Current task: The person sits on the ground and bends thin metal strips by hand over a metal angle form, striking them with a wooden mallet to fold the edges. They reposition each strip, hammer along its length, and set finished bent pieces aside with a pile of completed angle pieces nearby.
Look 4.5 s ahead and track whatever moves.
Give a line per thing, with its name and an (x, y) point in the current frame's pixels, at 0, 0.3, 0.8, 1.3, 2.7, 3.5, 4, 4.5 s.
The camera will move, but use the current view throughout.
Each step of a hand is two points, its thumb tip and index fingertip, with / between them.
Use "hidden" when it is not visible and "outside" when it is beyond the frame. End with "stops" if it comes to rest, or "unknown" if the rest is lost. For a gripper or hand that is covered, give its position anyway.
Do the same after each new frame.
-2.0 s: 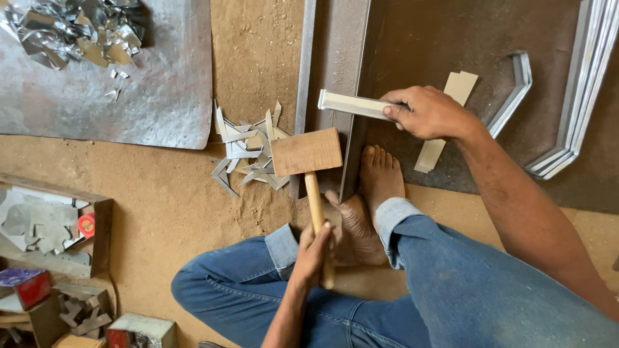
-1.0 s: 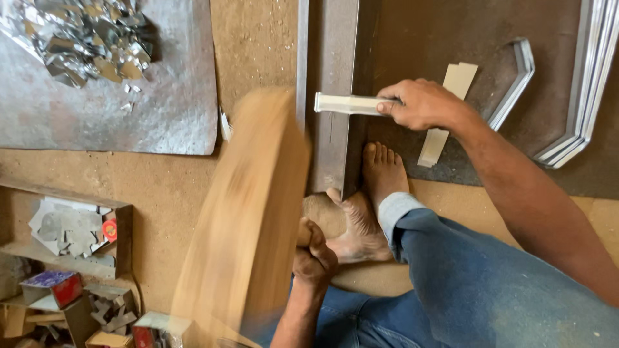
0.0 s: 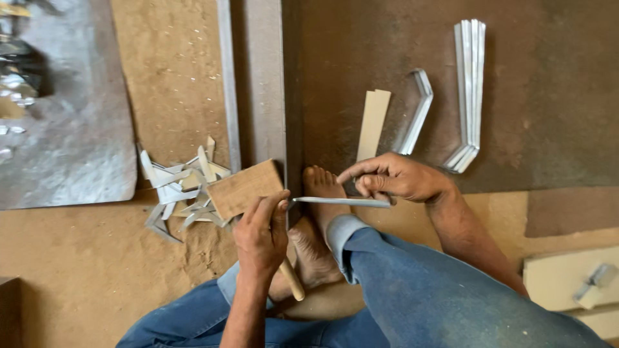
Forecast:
wooden mallet: (247, 191) (247, 191) (247, 191) (247, 191) (247, 191) (247, 191) (250, 188) (115, 316)
bundle of bent metal strips: (342, 201) (356, 211) (328, 162) (420, 109) stops
bundle of beige metal strips: (372, 128) (372, 128) (372, 128) (372, 128) (333, 180) (289, 127) (302, 102) (291, 92)
left hand: (284, 203)/(285, 192) (305, 191)/(298, 192) (319, 178)/(298, 165) (298, 210)/(284, 196) (325, 201)/(303, 174) (303, 191)/(307, 190) (286, 238)/(270, 227) (246, 261)/(237, 262)
right hand: (359, 185)/(336, 182) (360, 183)/(336, 185) (353, 167)/(341, 160) (429, 83)/(432, 86) (326, 170)/(342, 154) (295, 134)/(298, 140) (300, 114)/(306, 114) (289, 110)/(291, 111)

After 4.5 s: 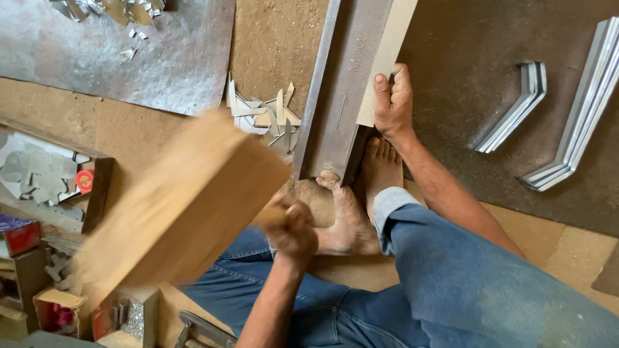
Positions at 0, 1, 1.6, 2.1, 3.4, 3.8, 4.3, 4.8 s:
wooden mallet: (189, 203) (274, 136) (321, 95) (335, 65) (215, 142) (326, 93) (217, 142) (297, 151)
bundle of beige metal strips: (386, 58) (365, 116) (364, 124) (368, 125) (369, 123) (370, 125) (385, 81) (336, 193)
left hand: (298, 202)/(290, 200) (300, 210)/(301, 216) (313, 173)/(308, 174) (315, 158)/(308, 159) (277, 221)/(286, 218) (300, 178)/(302, 177) (296, 205)/(294, 198) (323, 203)/(315, 180)
right hand: (378, 76)/(378, 78) (359, 130)/(361, 131) (389, 70)/(384, 99) (393, 70)/(387, 97) (393, 67)/(387, 95) (394, 70)/(384, 95) (397, 63)/(392, 91) (353, 199)/(367, 183)

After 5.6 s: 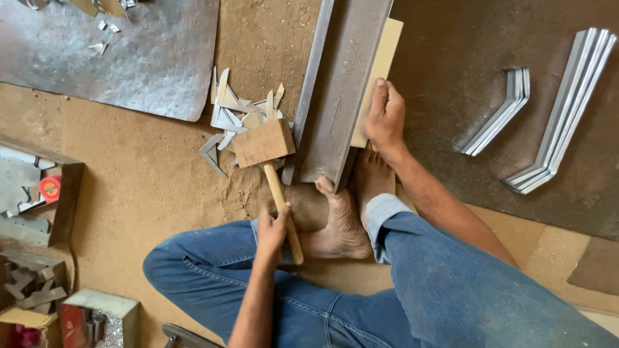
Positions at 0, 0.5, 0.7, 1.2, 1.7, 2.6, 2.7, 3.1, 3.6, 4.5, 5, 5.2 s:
wooden mallet: (263, 144) outside (279, 125) (230, 156) (280, 109) (322, 76) (255, 50) (105, 252) (225, 104) (41, 254) (294, 149) (294, 148)
bundle of beige metal strips: (376, 83) (374, 73) (372, 71) (360, 102) (354, 129) (358, 129) (357, 129) (358, 130) (361, 127) (371, 98) (371, 98) (385, 95)
left hand: (287, 202)/(278, 198) (260, 274)/(250, 249) (292, 206)/(291, 208) (279, 225)/(280, 229) (294, 194)/(294, 201) (304, 176)/(300, 172) (292, 155)/(296, 157) (282, 208)/(277, 201) (263, 195)/(262, 193) (206, 252)/(223, 235) (300, 222)/(288, 226) (300, 222)/(290, 225)
right hand: (384, 79)/(378, 101) (378, 71)/(373, 95) (377, 69)/(372, 90) (364, 100)/(364, 118) (381, 77)/(371, 103) (382, 78)/(369, 98) (378, 78)/(367, 95) (380, 76)/(377, 103) (377, 83)/(368, 107) (384, 80)/(379, 109) (360, 91)/(388, 76) (379, 87)/(379, 77)

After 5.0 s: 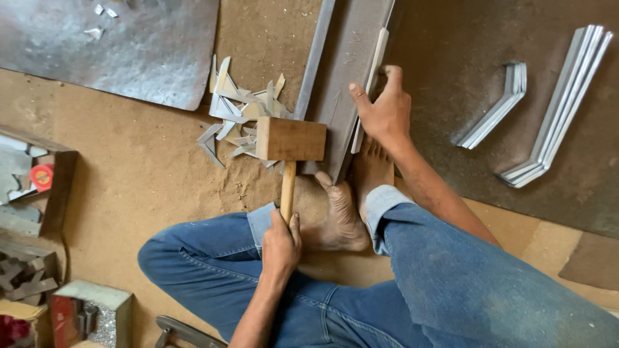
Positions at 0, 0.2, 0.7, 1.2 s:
wooden mallet: (291, 141) (291, 140) (284, 130) (239, 168)
bundle of beige metal strips: (369, 91) (383, 88) (365, 80) (356, 76)
left hand: (295, 214)/(284, 218) (295, 214)/(285, 217) (291, 231)/(281, 220) (292, 231)/(285, 226)
right hand: (358, 84)/(386, 69) (378, 80)/(378, 70) (362, 71)/(370, 64) (354, 68)/(359, 61)

